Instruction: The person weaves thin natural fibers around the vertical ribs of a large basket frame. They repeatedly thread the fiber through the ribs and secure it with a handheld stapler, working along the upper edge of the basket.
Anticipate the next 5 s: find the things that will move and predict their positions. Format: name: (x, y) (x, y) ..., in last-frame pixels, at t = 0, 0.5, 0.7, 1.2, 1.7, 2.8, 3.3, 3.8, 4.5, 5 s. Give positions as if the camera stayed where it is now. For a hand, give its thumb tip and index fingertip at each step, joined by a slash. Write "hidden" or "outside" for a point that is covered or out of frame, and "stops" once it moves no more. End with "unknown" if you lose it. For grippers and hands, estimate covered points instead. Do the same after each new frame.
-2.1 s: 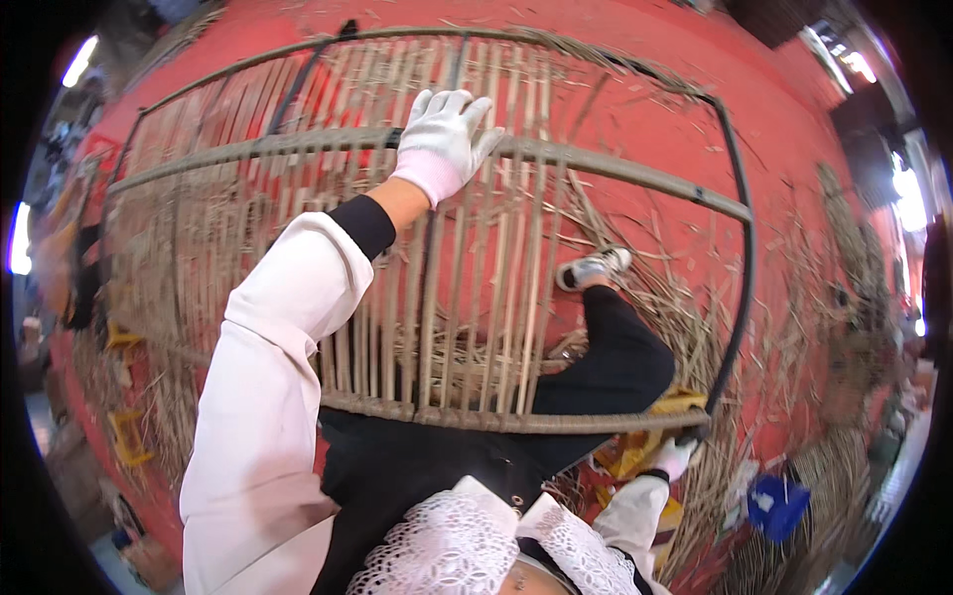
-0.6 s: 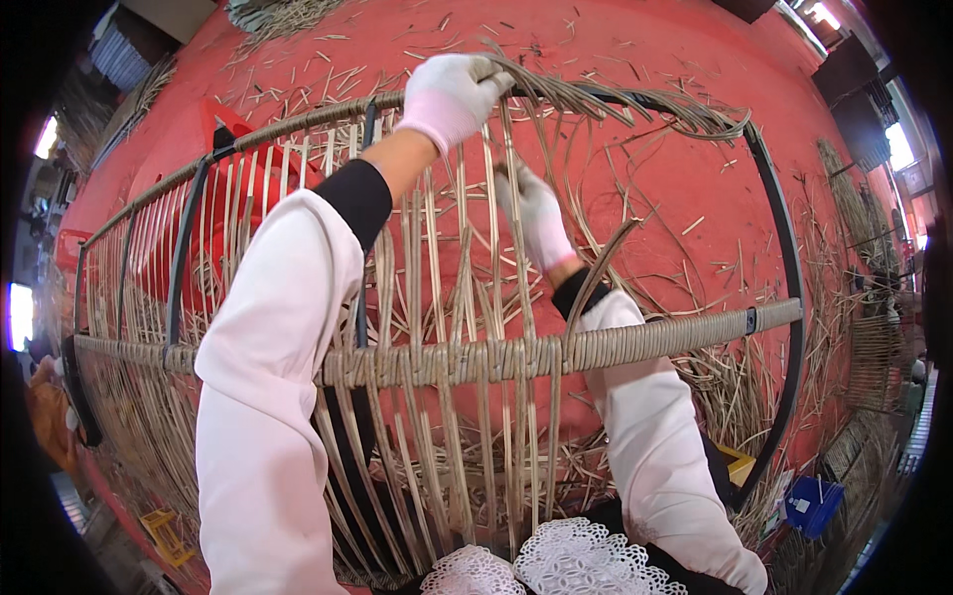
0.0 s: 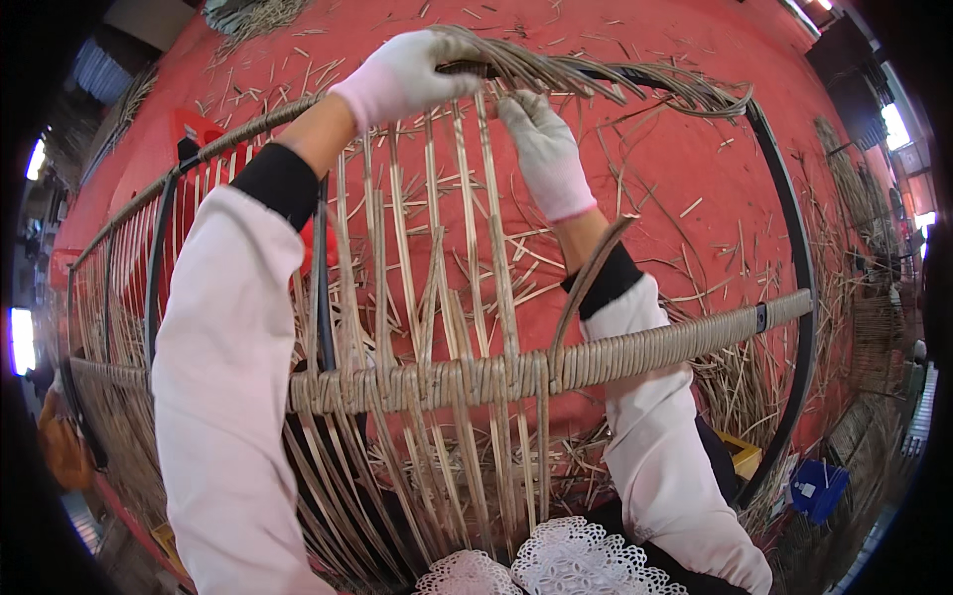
long tan weaving fiber: (496, 98) (498, 102) (495, 84) (534, 199) (492, 102) (532, 185) (492, 80) (566, 122) hidden hidden
short tan rib strip: (554, 354) (554, 354) (554, 354) (554, 354) (554, 354) (554, 354) (554, 354) (554, 354) (580, 534) (567, 581)
left hand: (486, 71)/(490, 48) (482, 44)/(477, 51) (463, 52)/(454, 49) (488, 74)/(476, 60) (490, 82)/(489, 61) (500, 66)/(492, 48) (498, 85)/(509, 63) (512, 56)/(497, 58) outside (551, 567)/(558, 569)
right hand: (500, 97)/(492, 98) (502, 93)/(497, 91) (508, 108)/(498, 113) (541, 413)/(544, 404) (514, 107)/(501, 120) (538, 363)/(538, 357) (514, 98)/(499, 107) (530, 77)/(509, 80) (572, 528)/(575, 521) (550, 556)/(554, 542)

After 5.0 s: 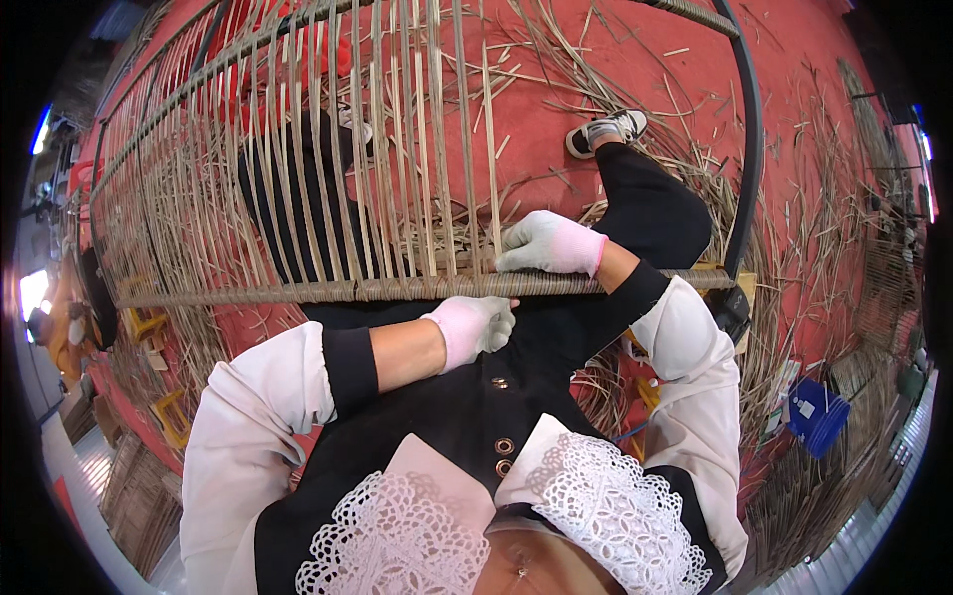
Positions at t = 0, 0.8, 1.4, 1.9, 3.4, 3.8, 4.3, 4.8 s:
large metal basket frame with woven ribs: (372, 104) (372, 104) (387, 64) (388, 68) (395, 62) (396, 65) (396, 53) (397, 35)
black pneumatic stapler: (730, 312) (730, 312) (730, 312) (730, 312) outside outside (810, 255) (716, 311)
short tan rib strip: (493, 186) (452, 6) outside outside (486, 26) (489, 15) (490, 5) outside
left hand: (507, 297)/(517, 309) outside outside outside outside outside outside outside
right hand: (503, 266)/(511, 263) (493, 230)/(505, 252) outside (526, 11)/(518, 12) (699, 21)/(716, 50) outside (792, 285)/(791, 294) (788, 267)/(811, 262)

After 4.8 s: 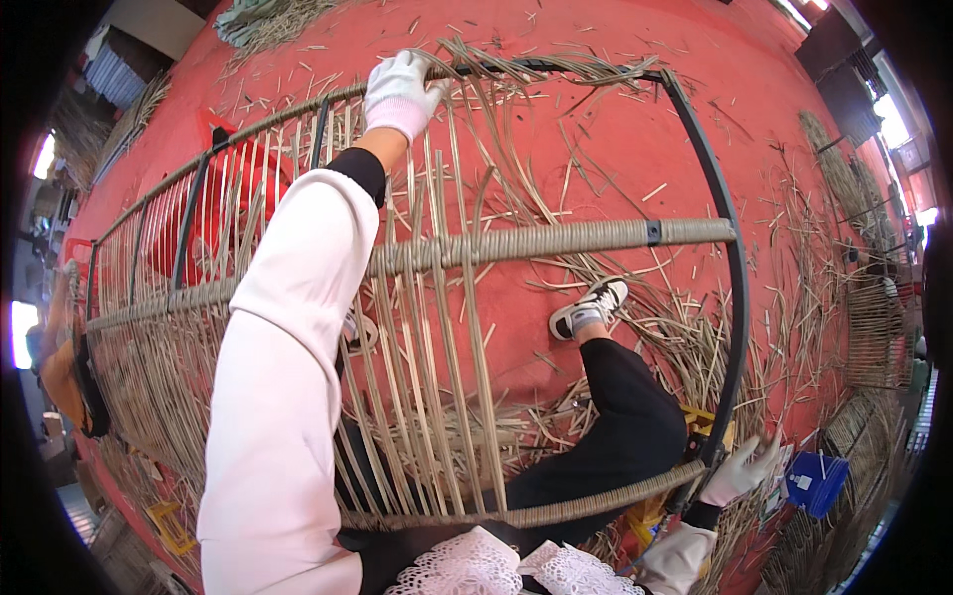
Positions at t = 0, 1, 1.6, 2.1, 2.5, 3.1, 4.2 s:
large metal basket frame with woven ribs: (380, 283) (379, 314) stops
long tan weaving fiber: (496, 141) (455, 81) (475, 139) (462, 78) (464, 83) (469, 101) hidden
left hand: (439, 85)/(426, 65) (449, 69)/(460, 57) (460, 68)/(458, 62) (469, 73)/(462, 70) (464, 84)/(470, 71) (463, 63)/(463, 54) (525, 509)/(533, 513)
right hand: (756, 442)/(778, 432) (470, 98)/(460, 100) (504, 246)/(496, 255) (502, 183)/(511, 167) (483, 84)/(468, 90) (480, 114)/(479, 117) (516, 497)/(526, 492)

